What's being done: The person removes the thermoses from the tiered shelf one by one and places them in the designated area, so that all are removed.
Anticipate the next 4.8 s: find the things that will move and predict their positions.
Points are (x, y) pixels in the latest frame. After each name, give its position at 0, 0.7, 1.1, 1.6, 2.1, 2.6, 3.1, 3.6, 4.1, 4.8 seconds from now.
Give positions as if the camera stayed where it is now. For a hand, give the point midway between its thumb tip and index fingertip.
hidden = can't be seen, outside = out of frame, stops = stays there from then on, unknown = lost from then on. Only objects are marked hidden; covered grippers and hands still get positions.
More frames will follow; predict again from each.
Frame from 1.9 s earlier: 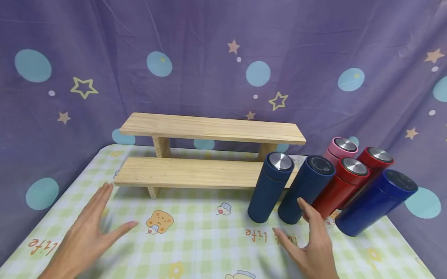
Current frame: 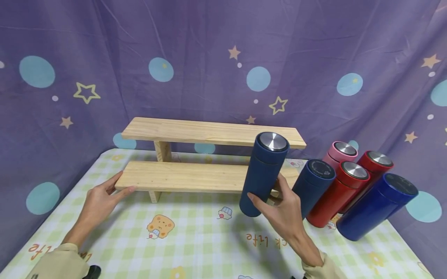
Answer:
navy thermos with silver lid top: (263, 174) (246, 143) (237, 126) (225, 108) (214, 95) (209, 94) (204, 95) stops
right hand: (253, 182) (236, 150) (228, 133) (216, 114) (207, 102) (204, 99) (202, 102) (211, 117) (235, 161) (282, 196)

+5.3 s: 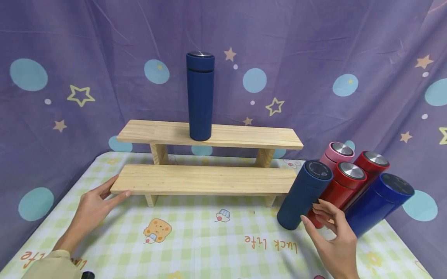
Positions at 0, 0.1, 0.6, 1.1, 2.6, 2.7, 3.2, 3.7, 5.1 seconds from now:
navy thermos with black lid top: (305, 195) (305, 195) (305, 194) (305, 194) (306, 187) (305, 185) (296, 170) (282, 151) (254, 107)
right hand: (306, 210) (307, 209) (299, 203) (296, 200) (297, 195) (295, 192) (285, 178) (271, 159) (243, 114)

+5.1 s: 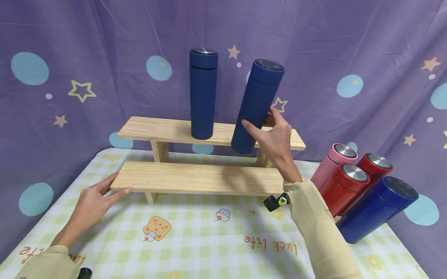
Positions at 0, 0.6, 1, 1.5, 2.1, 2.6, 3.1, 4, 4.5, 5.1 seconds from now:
navy thermos with black lid top: (257, 106) (247, 99) (242, 98) stops
right hand: (246, 114) (239, 105) (234, 103) (235, 109) (251, 140) (270, 168) (294, 192) (333, 210) (329, 202) (328, 199)

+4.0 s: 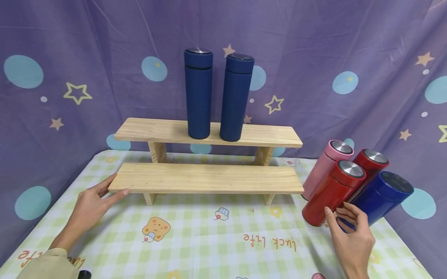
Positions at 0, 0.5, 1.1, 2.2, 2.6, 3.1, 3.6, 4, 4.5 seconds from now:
red thermos with silver lid top: (334, 193) (333, 193) (333, 193) (338, 175) (329, 161) (314, 145) (304, 129) (298, 120) (289, 111)
right hand: (330, 206) (327, 198) (325, 196) (326, 180) (317, 166) (303, 149) (294, 132) (289, 124) (280, 113)

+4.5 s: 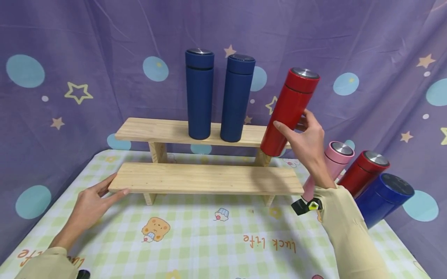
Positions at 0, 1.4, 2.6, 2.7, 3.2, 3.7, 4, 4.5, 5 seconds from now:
red thermos with silver lid top: (290, 112) (275, 102) stops
glossy royal blue thermos: (381, 199) (381, 199) (381, 199) (381, 199) (381, 199) (381, 199) (381, 199) (381, 199) (375, 206)
right hand: (281, 114) (269, 103) (281, 133) (283, 138) (299, 167) (329, 194) (348, 207) (370, 215) (365, 211)

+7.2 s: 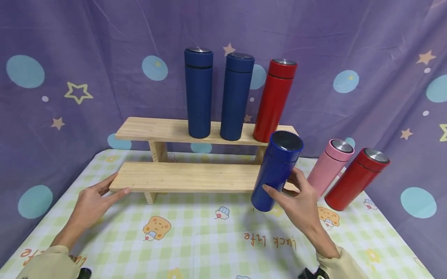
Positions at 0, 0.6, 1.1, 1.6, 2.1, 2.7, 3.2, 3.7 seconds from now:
glossy royal blue thermos: (277, 170) (238, 158) (202, 151) (196, 150) stops
right hand: (269, 176) (231, 162) (197, 154) (197, 154) (269, 171) (321, 180) (320, 174) (321, 174)

